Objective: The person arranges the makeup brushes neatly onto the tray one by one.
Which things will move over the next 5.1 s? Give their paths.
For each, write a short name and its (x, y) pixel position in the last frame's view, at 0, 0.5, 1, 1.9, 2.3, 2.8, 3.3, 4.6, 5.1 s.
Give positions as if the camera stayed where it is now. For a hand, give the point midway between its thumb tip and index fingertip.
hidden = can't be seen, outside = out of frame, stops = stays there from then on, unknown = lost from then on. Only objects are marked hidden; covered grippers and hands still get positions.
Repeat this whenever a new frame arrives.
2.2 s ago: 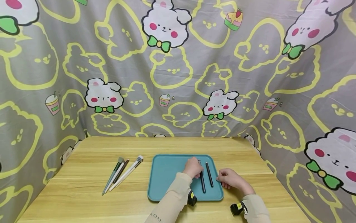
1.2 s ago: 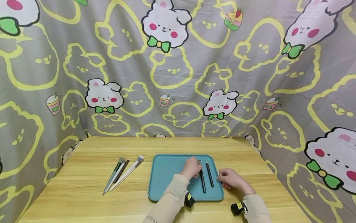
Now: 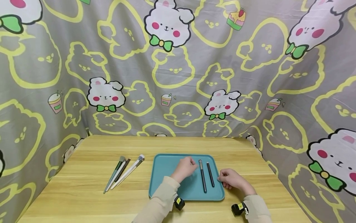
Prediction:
thin white makeup brush with small dark tip: (127, 175) (127, 175) (127, 175) hidden hidden hidden hidden (135, 171) (138, 172)
left hand: (196, 167) (188, 166) (175, 164) (154, 159) (146, 159) (138, 164) (137, 166) (136, 166) (140, 169)

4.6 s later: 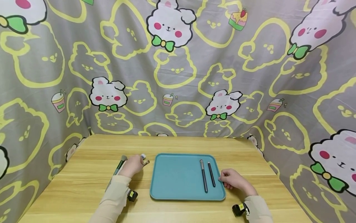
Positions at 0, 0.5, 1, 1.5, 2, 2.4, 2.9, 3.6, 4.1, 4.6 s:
thin white makeup brush with small dark tip: (137, 170) (139, 172) (139, 172) (140, 171) (141, 169) (143, 167) (150, 166) (163, 167) (174, 168) (183, 171)
left hand: (138, 165) (141, 169) (142, 170) (141, 167) (141, 164) (144, 162) (153, 159) (166, 157) (176, 159) (184, 162)

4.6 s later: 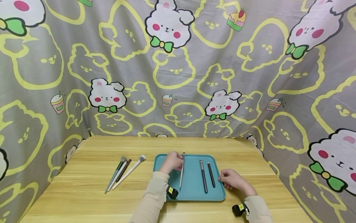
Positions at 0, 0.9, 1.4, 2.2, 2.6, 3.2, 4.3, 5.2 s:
thin white makeup brush with small dark tip: (182, 171) (190, 174) (193, 176) (197, 177) stops
left hand: (183, 162) (190, 166) (193, 169) (195, 171) (196, 173) (196, 173) (196, 173) (193, 171)

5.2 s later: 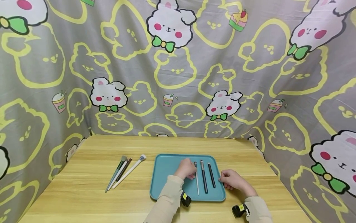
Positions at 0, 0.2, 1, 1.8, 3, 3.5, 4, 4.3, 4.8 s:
left hand: (194, 171) (193, 171) (186, 164) (170, 161) (142, 161) (138, 162) (135, 164) (134, 165) (136, 167)

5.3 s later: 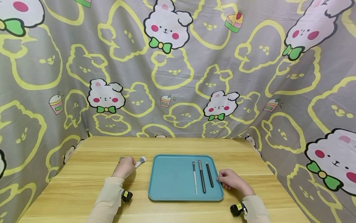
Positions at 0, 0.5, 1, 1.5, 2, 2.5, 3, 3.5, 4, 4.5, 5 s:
large white makeup brush with fluffy head: (129, 172) (131, 170) (133, 169) (135, 168) (137, 168) (145, 167) (155, 166) (168, 169) (176, 170) (181, 172) (184, 173)
left hand: (134, 168) (136, 166) (137, 165) (138, 163) (142, 161) (149, 160) (159, 159) (170, 161) (178, 162) (182, 164) (185, 167)

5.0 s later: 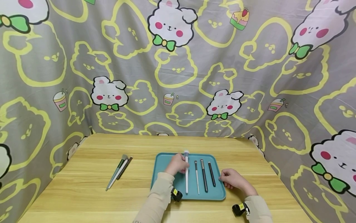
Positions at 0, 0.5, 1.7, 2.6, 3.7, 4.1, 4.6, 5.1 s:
left hand: (187, 166) (189, 168) (189, 172) stops

